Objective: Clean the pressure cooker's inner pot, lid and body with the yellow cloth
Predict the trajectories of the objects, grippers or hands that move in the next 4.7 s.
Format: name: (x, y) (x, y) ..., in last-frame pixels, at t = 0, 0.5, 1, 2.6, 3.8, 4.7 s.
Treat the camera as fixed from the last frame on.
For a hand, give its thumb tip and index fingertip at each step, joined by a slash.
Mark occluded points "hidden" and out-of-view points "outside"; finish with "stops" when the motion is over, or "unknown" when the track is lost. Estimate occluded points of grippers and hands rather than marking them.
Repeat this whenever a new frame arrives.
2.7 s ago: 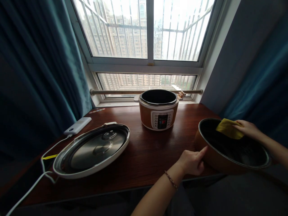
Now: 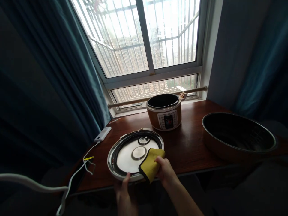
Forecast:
yellow cloth: (151, 163) (184, 174) (187, 172) (183, 145) (187, 156) (174, 148)
white-rimmed pressure cooker lid: (136, 154) (170, 158) (173, 156) stops
left hand: (129, 171)/(127, 168) (159, 175)/(154, 171) (163, 172)/(158, 169) (161, 173)/(156, 170) (160, 171)/(155, 169) (141, 172)/(139, 169)
right hand: (155, 159)/(157, 159) (190, 170)/(188, 170) (195, 167)/(190, 166) (187, 152)/(183, 152) (177, 152)/(176, 149) (178, 145)/(177, 151)

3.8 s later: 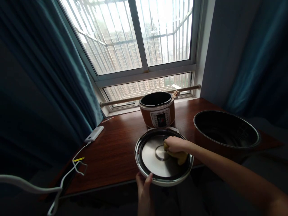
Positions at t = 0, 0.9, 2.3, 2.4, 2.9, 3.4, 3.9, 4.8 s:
yellow cloth: (177, 154) (164, 147) (147, 147) (150, 144) (164, 135) (152, 143) (157, 158) (176, 154)
left hand: (149, 171)/(144, 169) (128, 173)/(127, 170) (140, 146)/(142, 146) (143, 140)/(144, 142) (166, 131)/(165, 133) (154, 138)/(153, 141) (154, 159)/(150, 161) (169, 156)/(174, 160)
right hand: (168, 150)/(167, 147) (168, 144)/(167, 150) (181, 182)/(176, 179) (182, 181)/(177, 179) (183, 180)/(178, 179) (185, 174)/(180, 172) (184, 173)/(179, 172) (182, 175)/(177, 173)

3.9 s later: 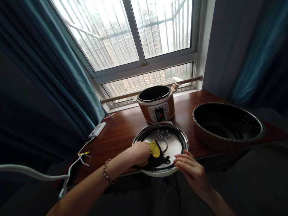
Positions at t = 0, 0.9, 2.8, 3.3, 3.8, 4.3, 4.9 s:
yellow cloth: (154, 152) (173, 148) (162, 155) (156, 150) (164, 159) (171, 163) (175, 165)
left hand: (151, 153)/(147, 156) (166, 150)/(171, 154) (153, 162)/(154, 163) (149, 158)/(152, 157) (165, 184)/(161, 166) (173, 188)/(173, 176) (178, 182)/(174, 170)
right hand: (179, 167)/(174, 166) (177, 168)/(172, 167) (176, 171)/(171, 167) (165, 175)/(159, 157) (186, 168)/(175, 164) (188, 165)/(178, 164) (195, 174)/(185, 170)

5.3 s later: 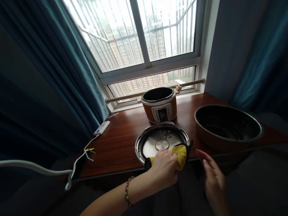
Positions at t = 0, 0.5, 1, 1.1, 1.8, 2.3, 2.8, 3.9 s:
yellow cloth: (176, 157) (167, 151) (115, 147) (112, 152) (113, 179) (117, 197) (112, 208) (157, 152)
white-rimmed pressure cooker lid: (162, 146) (156, 145) (137, 139) (136, 143) (135, 158) (134, 161) (138, 154) (139, 149)
left hand: (177, 171)/(175, 165) (169, 161)/(167, 160) (120, 137)/(118, 136) (114, 143)/(113, 140) (105, 168)/(110, 167) (113, 183)/(117, 181) (102, 200)/(110, 202) (165, 152)/(164, 143)
right hand: (203, 162)/(198, 154) (186, 155)/(176, 153) (165, 147)/(165, 138) (164, 151)/(166, 140) (142, 146)/(146, 133) (132, 147)/(134, 138) (134, 144)/(135, 136) (171, 133)/(169, 131)

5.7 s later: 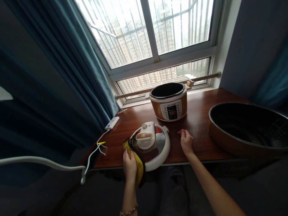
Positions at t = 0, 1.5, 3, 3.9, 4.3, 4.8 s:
yellow cloth: hidden (142, 134) (147, 122) (163, 130) (172, 144) (189, 135)
right hand: (183, 130)/(179, 132) (130, 141)/(134, 138) (147, 120)/(147, 123) (165, 136)/(163, 131) (172, 152)/(167, 148) (190, 141)/(189, 138)

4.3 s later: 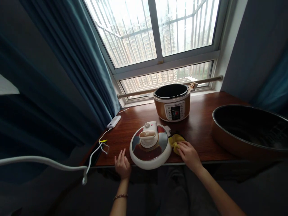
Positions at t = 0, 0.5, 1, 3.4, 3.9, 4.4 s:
yellow cloth: (177, 143) (193, 135) (194, 135) (191, 85) (199, 93) (197, 94)
white-rimmed pressure cooker lid: (151, 145) (153, 144) (149, 142) (131, 134) stops
brown and white pressure cooker body: (172, 103) (172, 103) (172, 103) (172, 104) (175, 118) (175, 122)
left hand: (126, 157)/(126, 149) (150, 141)/(147, 133) (152, 136)/(149, 131) (149, 94)/(148, 94) unknown
right hand: (176, 151)/(172, 147) (194, 141)/(193, 139) (195, 140)/(193, 138) (189, 85)/(191, 84) (200, 93)/(201, 92) (204, 91)/(203, 93)

